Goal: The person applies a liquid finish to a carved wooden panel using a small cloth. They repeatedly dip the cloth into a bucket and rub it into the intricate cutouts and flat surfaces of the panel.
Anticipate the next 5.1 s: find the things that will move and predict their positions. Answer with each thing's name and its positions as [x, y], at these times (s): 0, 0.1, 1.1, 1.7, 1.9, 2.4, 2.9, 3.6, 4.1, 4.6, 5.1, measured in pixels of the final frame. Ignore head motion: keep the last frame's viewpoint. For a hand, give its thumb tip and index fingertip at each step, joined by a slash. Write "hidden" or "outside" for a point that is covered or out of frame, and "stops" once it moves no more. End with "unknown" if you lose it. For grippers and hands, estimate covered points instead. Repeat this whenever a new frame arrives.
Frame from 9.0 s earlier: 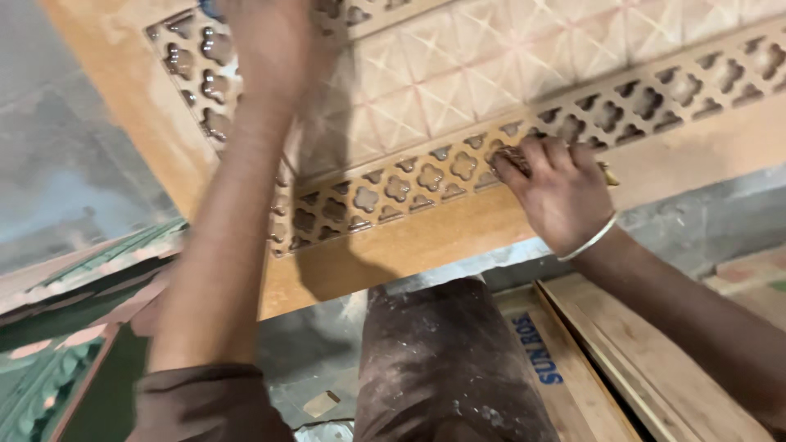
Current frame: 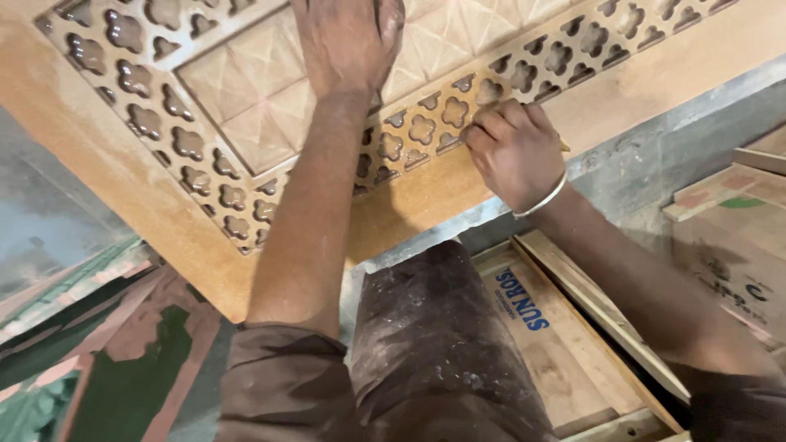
small brown patterned cloth: [481, 128] [490, 122] [483, 124] [487, 104] [362, 177] [431, 91] [512, 68] [240, 188] [169, 270] outside outside
right hand: [483, 144]/[481, 136] [477, 146]/[474, 132] [480, 125]/[482, 109] [485, 146]/[481, 102] [399, 201]/[391, 181] [448, 131]/[433, 105] [504, 104]/[481, 69] [285, 216]/[244, 190] [213, 276]/[185, 243] outside outside

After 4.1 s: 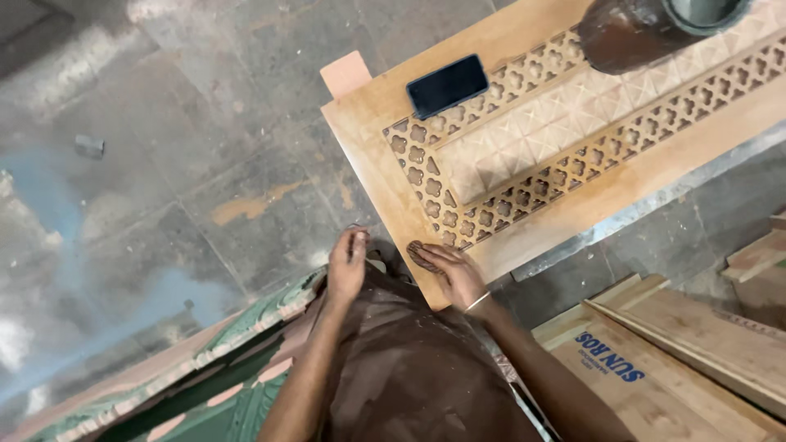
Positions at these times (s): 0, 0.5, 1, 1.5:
small brown patterned cloth: [422, 255] [346, 191] [138, 25] outside
left hand: [359, 235]/[364, 231] [279, 163]/[288, 167] [39, 28]/[56, 28] outside
right hand: [448, 259]/[437, 237] [346, 178]/[345, 173] outside/[136, 1] outside

